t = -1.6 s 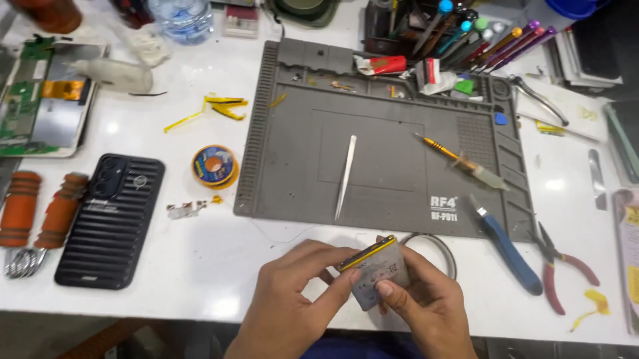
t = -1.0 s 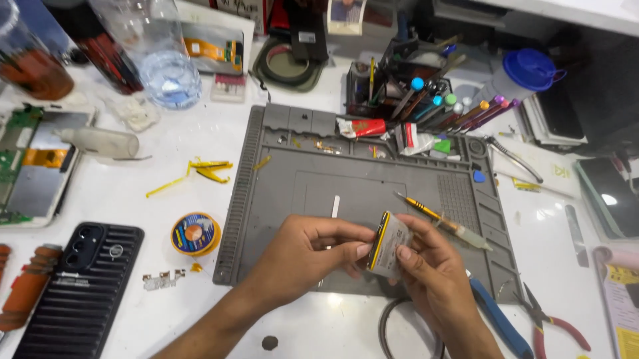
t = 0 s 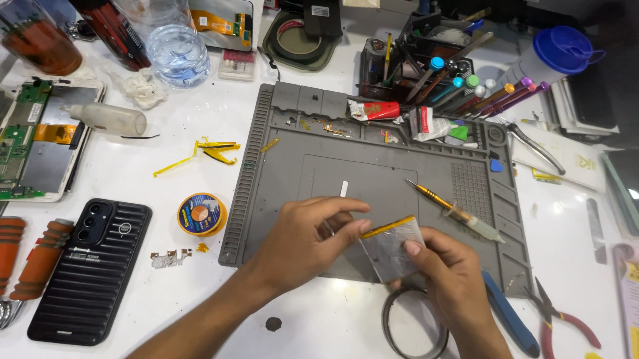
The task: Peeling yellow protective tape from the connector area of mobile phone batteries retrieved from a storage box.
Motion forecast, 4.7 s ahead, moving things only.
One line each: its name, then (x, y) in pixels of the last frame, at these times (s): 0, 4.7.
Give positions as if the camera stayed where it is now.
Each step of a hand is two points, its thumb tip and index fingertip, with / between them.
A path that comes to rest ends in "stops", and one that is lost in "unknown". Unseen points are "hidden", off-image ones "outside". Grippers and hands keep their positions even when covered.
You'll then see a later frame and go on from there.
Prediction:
silver phone battery with yellow edges: (393, 249) outside
left hand: (368, 228)/(369, 212) outside
right hand: (408, 246)/(393, 240) (378, 327)/(378, 314)

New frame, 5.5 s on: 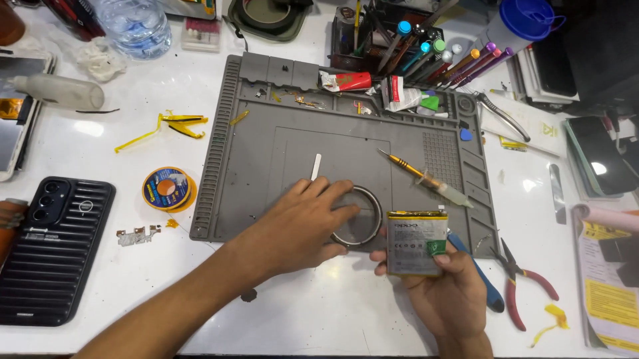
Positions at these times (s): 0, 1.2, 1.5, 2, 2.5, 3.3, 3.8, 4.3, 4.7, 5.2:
Oppo phone battery with green label: (416, 242) (397, 216) (406, 219) (388, 229) (380, 232) (387, 234) (390, 228) (391, 234) stops
thin dark tape roll: (351, 215) (271, 146) stops
metal tweezers: (315, 172) (310, 162) (356, 163) (354, 148) stops
left hand: (344, 250)/(351, 217) (301, 180)/(299, 175) (323, 176)/(339, 166) (377, 214)/(387, 205) (365, 212)/(362, 207) (365, 224)/(368, 223) (371, 210)/(367, 212) (368, 212)/(364, 220) (372, 223)/(381, 219) (376, 218)/(381, 218)
right hand: (438, 256)/(399, 224) (395, 218)/(391, 200) (402, 222)/(400, 199) (379, 233)/(377, 216) (372, 233)/(368, 218) (384, 231)/(380, 226) (383, 228)/(385, 217) (374, 229)/(377, 221) (384, 222)/(385, 219) (384, 223)/(383, 222)

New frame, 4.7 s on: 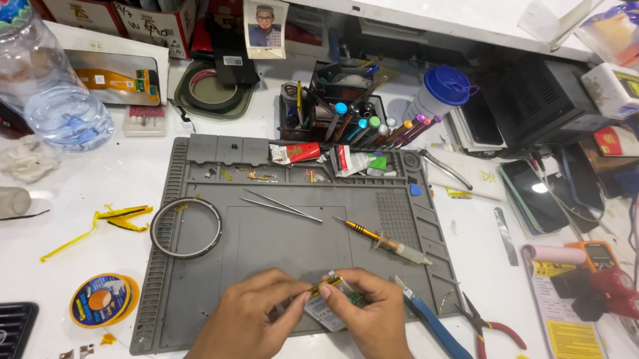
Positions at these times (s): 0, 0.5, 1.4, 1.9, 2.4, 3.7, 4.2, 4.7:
Oppo phone battery with green label: (332, 302) (332, 308) (332, 307) (343, 305) (336, 294) (335, 315) (325, 320) (340, 315)
left hand: (306, 301)/(315, 293) (306, 299)/(311, 298) (296, 291)/(293, 301) (306, 302)/(315, 302) (309, 289)/(318, 295) (283, 268)/(276, 270) (307, 314)/(306, 307) (299, 305)/(293, 310)
right hand: (321, 291)/(322, 287) (320, 294)/(321, 291) (329, 295)/(335, 287) (327, 297)/(338, 291) (327, 304)/(348, 265) (338, 296)/(341, 288) (315, 318)/(319, 305) (338, 300)/(338, 292)

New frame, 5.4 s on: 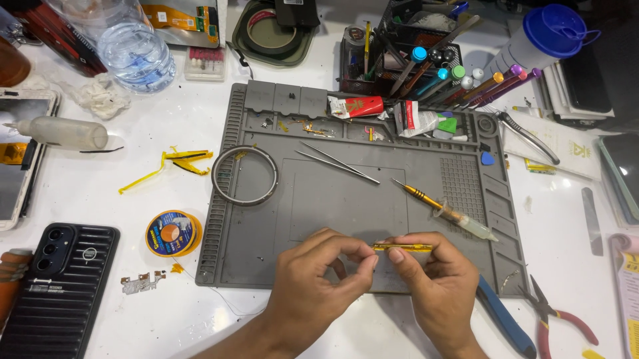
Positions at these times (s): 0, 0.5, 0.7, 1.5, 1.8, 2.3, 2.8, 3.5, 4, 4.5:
Oppo phone battery with green label: (399, 267) (395, 270) (397, 272) (390, 280) (387, 280) (388, 280) (390, 276) (382, 246) (377, 281) (378, 251)
thin strip of yellow tape: hidden hidden hidden (374, 280) (373, 285) (377, 285) (377, 279) (363, 257) (447, 200) (240, 194)
left hand: (372, 260)/(371, 260) (386, 271)/(377, 279) (390, 279)/(384, 273) (373, 256)/(374, 255) (368, 257)/(377, 264) (369, 257)/(377, 263) (378, 259)/(381, 258) (361, 233)/(364, 236) (363, 252)/(368, 254) (357, 242)/(365, 234)
right hand: (393, 251)/(396, 243) (391, 263)/(402, 255) (383, 270)/(387, 268) (382, 269)/(385, 271) (379, 270)/(384, 272) (382, 269)/(399, 282) (387, 265)/(399, 279) (359, 274)/(374, 259) (454, 199)/(452, 198) (405, 191)/(401, 161)

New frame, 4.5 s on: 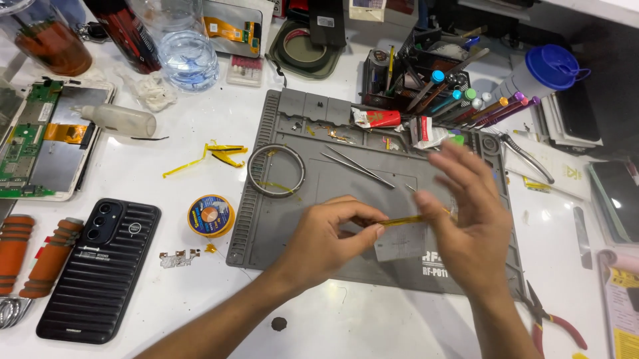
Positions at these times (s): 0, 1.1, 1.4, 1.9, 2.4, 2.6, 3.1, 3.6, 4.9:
Oppo phone battery with green label: (401, 238) (407, 245) (399, 248) (395, 251) (405, 242) (414, 239) (399, 252) (395, 268) (396, 274)
left hand: (383, 230)/(390, 223) (380, 242)/(390, 245) (382, 232)/(384, 231) (373, 229)/(387, 212) (379, 233)/(384, 231) (377, 245)/(386, 237) (390, 234)/(391, 220) (394, 248)/(402, 233) (398, 254)/(404, 239)
right hand: (428, 187)/(425, 162) (408, 240)/(410, 230) (405, 241)/(407, 234) (396, 243)/(399, 237) (412, 234)/(411, 229) (419, 233)/(424, 226) (406, 243)/(394, 236) (417, 251)/(399, 249) (421, 257)/(411, 263)

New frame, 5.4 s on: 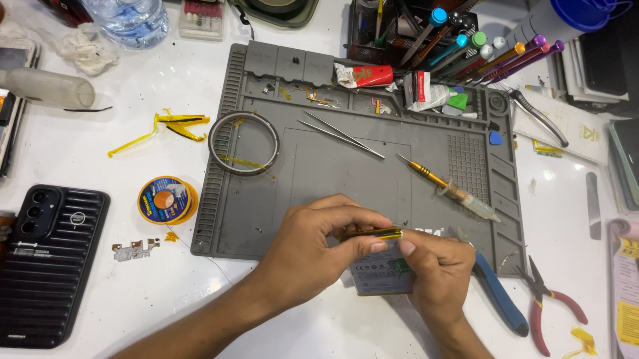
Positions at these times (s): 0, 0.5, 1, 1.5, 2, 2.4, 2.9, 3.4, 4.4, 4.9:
Oppo phone battery with green label: (381, 262) (381, 263) (382, 265) (381, 266) (380, 243) (379, 242) (370, 244) (380, 242) (378, 245) (373, 242)
left hand: (383, 241)/(391, 225) (381, 244)/(390, 226) (385, 249)/(393, 231) (389, 252)/(395, 233) (374, 223)/(374, 221) (371, 224)/(369, 235) (360, 222)/(346, 252) (368, 231)/(369, 230) (365, 228)/(362, 232) (369, 227)/(358, 257)
right hand: (406, 241)/(386, 247) (407, 243)/(388, 235) (409, 243)/(390, 250) (407, 244)/(393, 242) (378, 242)/(380, 213) (370, 240)/(379, 219) (358, 253)/(377, 229) (373, 244)/(388, 224) (371, 242)/(387, 229) (361, 253)/(387, 234)

